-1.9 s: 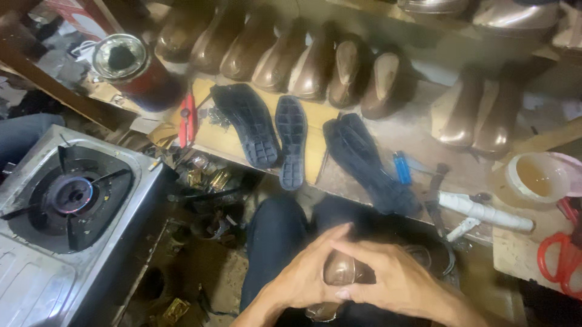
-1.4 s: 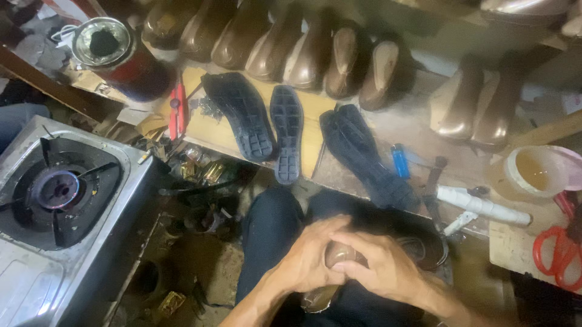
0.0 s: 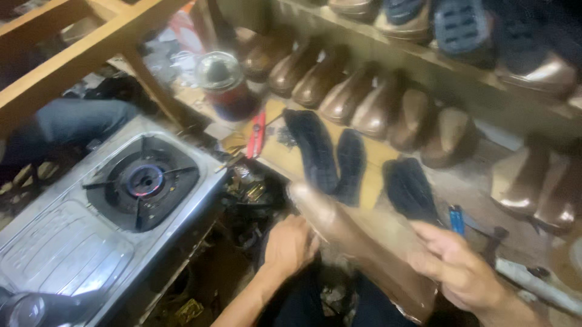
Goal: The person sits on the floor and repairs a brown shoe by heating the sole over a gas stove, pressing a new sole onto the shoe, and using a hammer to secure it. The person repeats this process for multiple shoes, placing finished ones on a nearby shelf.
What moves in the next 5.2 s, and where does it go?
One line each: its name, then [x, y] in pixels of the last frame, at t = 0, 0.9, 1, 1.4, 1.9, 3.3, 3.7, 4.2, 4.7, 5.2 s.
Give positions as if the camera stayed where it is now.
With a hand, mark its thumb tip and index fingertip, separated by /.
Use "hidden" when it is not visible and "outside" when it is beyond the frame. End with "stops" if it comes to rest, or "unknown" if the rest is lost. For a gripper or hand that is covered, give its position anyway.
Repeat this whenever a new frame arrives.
bronze-brown shoe on a last: [368, 250] [42, 178] [68, 174] [202, 163] [311, 287] [352, 301] [352, 301] [352, 301] [352, 301] [388, 284]
black rubber sole: [411, 193] [411, 193] [411, 193] [411, 193] [411, 193] [214, 172] [158, 184] [135, 185] [255, 188] [444, 277]
left hand: [316, 239]/[312, 231] [310, 239]/[306, 228] [305, 235]/[299, 229] [306, 235]/[294, 237] [314, 274]/[311, 236] [156, 213]/[134, 194] [156, 210]/[136, 179] [128, 216]/[117, 212] [259, 230]/[245, 209] [397, 298]/[400, 267]
right hand: [420, 261]/[398, 233] [62, 173]/[51, 152] [93, 169]/[87, 152] [237, 157]/[233, 146] [388, 234]/[392, 214] [248, 194]/[253, 182] [174, 191]/[176, 180] [211, 184]/[206, 173] [284, 194]/[277, 181] [456, 281]/[445, 263]

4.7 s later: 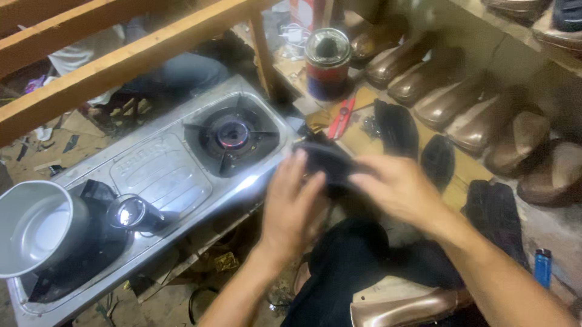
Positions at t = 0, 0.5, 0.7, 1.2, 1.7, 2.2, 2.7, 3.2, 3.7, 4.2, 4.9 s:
bronze-brown shoe on a last: [405, 306] [438, 306] outside outside outside outside [407, 323] [392, 307] [378, 306] [382, 308] [400, 313]
black rubber sole: [332, 166] [509, 319] outside outside outside outside outside [387, 323] [372, 325] [373, 326] outside
left hand: [326, 205]/[322, 181] [439, 320]/[449, 292] [424, 325]/[422, 268] [382, 276]/[405, 279] [388, 288]/[412, 288] [391, 310]/[399, 288] [370, 288]/[384, 267] [346, 281]/[350, 269] [333, 295]/[338, 282] [350, 302]/[349, 290] [367, 316]/[365, 297]
right hand: [358, 180]/[352, 166] outside/[510, 305] outside outside outside outside outside/[398, 325] [382, 319]/[380, 310] outside outside outside

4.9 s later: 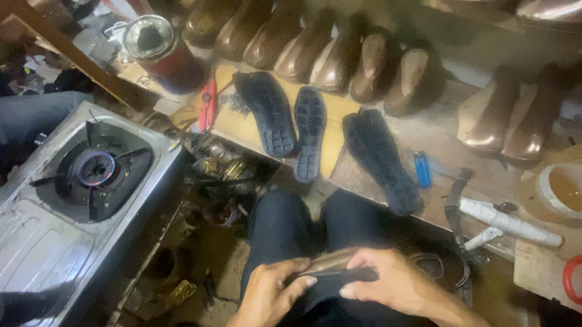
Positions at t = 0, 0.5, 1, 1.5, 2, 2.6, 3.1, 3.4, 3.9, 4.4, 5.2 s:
bronze-brown shoe on a last: [332, 263] [328, 257] [331, 264] [328, 263] [335, 276] [333, 286] [327, 290] [323, 276] [314, 269] [317, 274] [331, 286]
black rubber sole: [329, 283] [340, 279] [338, 279] [337, 276] [337, 290] [334, 297] [328, 302] [318, 296] [310, 290] [316, 297] [338, 309]
left hand: [310, 280]/[306, 262] [316, 276]/[307, 253] [330, 258]/[322, 243] [331, 253]/[326, 220] [342, 269]/[339, 243] [332, 288]/[325, 268] [323, 300]/[323, 276] [302, 286]/[297, 267] [287, 292]/[285, 269] [293, 306]/[289, 277] [341, 313]/[353, 268]
right hand: [345, 293]/[344, 274] [349, 263]/[349, 246] [347, 262]/[348, 248] [346, 254]/[352, 240] [347, 278]/[351, 264] [336, 290]/[346, 278] [330, 301]/[340, 287] [326, 305]/[337, 285] [322, 292]/[336, 284] [342, 294]/[348, 241] [360, 304]/[368, 293]

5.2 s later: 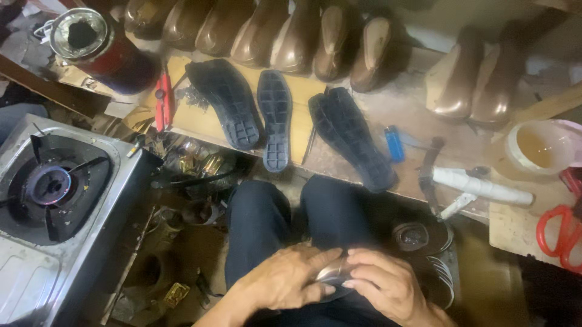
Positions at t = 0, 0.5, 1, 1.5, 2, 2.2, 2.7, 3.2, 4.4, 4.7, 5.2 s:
bronze-brown shoe on a last: [318, 271] [305, 281] [310, 288] [331, 252] [320, 254] [318, 257] [303, 240] [313, 233] [305, 236] [290, 276] [312, 269]
black rubber sole: [327, 292] [323, 302] [330, 302] [298, 246] [296, 270] [299, 266] [305, 258] [312, 257] [300, 254] [294, 262] [326, 263]
left hand: [330, 296]/[338, 250] [334, 297]/[333, 259] [331, 310]/[329, 269] [276, 235]/[274, 180] [304, 224]/[266, 171] [296, 227]/[275, 188] [279, 248]/[262, 243] [311, 257]/[313, 225] [263, 252]/[262, 220] [239, 219]/[258, 207] [291, 205]/[303, 209]
right hand: [349, 283]/[355, 272] [342, 286]/[352, 278] [354, 300]/[352, 283] [342, 279]/[309, 231] [323, 275]/[313, 225] [323, 283]/[313, 230] [326, 276]/[322, 234] [325, 253]/[328, 244] [341, 248]/[341, 230] [356, 244]/[355, 227] [442, 177]/[441, 145]

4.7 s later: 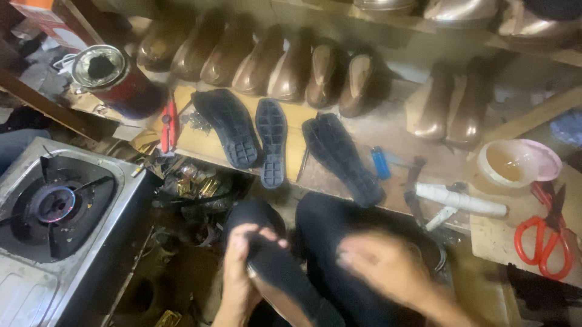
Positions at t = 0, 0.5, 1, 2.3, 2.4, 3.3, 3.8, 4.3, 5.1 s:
bronze-brown shoe on a last: [286, 291] [308, 287] [312, 296] [312, 281] [311, 282] [326, 322] [330, 296] [342, 298] [302, 260]
black rubber sole: [291, 277] [322, 280] [327, 290] [330, 279] [328, 279] [341, 285] [349, 289] [365, 281] [324, 266]
hammer with white-wrapped handle: [446, 197] [445, 199] [387, 314] [362, 256] [362, 252] [418, 310] [421, 322] [426, 301] outside
left hand: [238, 234]/[256, 224] [287, 223]/[298, 228] [295, 224]/[306, 232] [327, 255]/[312, 238] [331, 257]/[313, 238] [350, 320]/[352, 297] [347, 313]/[342, 244] [368, 321]/[344, 242] [291, 258]/[324, 268]
right hand: [350, 259]/[348, 243] [427, 193]/[424, 163] [359, 314]/[352, 292] [330, 245]/[328, 246] [327, 240]/[325, 242] [388, 316]/[374, 302] [388, 326]/[385, 298] [381, 295]/[375, 257] outside/[366, 314]

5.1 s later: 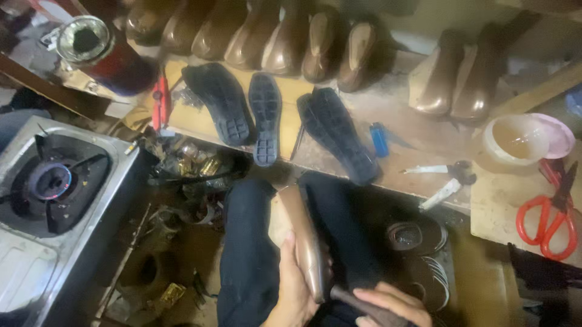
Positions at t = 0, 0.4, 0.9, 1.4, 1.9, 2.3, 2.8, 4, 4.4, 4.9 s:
bronze-brown shoe on a last: [298, 238] [296, 243] [300, 251] [305, 253] [301, 264] [300, 256] [290, 238] [297, 213] [291, 204] [289, 224]
black rubber sole: [320, 243] [316, 243] [320, 251] [329, 250] [325, 260] [317, 250] [307, 236] hidden [258, 200] [307, 217]
hammer with white-wrapped handle: [382, 314] [372, 295] [370, 278] [365, 255] [367, 266] [366, 255] [364, 239] [347, 235] [341, 225] [332, 244]
left hand: [287, 235]/[320, 246] [288, 248]/[314, 245] [293, 263]/[323, 266] [298, 262]/[310, 247] [296, 217]/[304, 215] [307, 221]/[308, 226] [290, 197]/[304, 204] [301, 212]/[302, 180] [263, 205]/[249, 177] [280, 227]/[305, 222]
right hand: [359, 316]/[360, 290] [341, 279]/[342, 268] [340, 262]/[343, 275] [348, 233]/[344, 246] [355, 249]/[350, 257] [342, 244]/[338, 244] [341, 235]/[331, 233] [308, 247]/[310, 177] [303, 235]/[304, 170] [315, 255]/[303, 229]

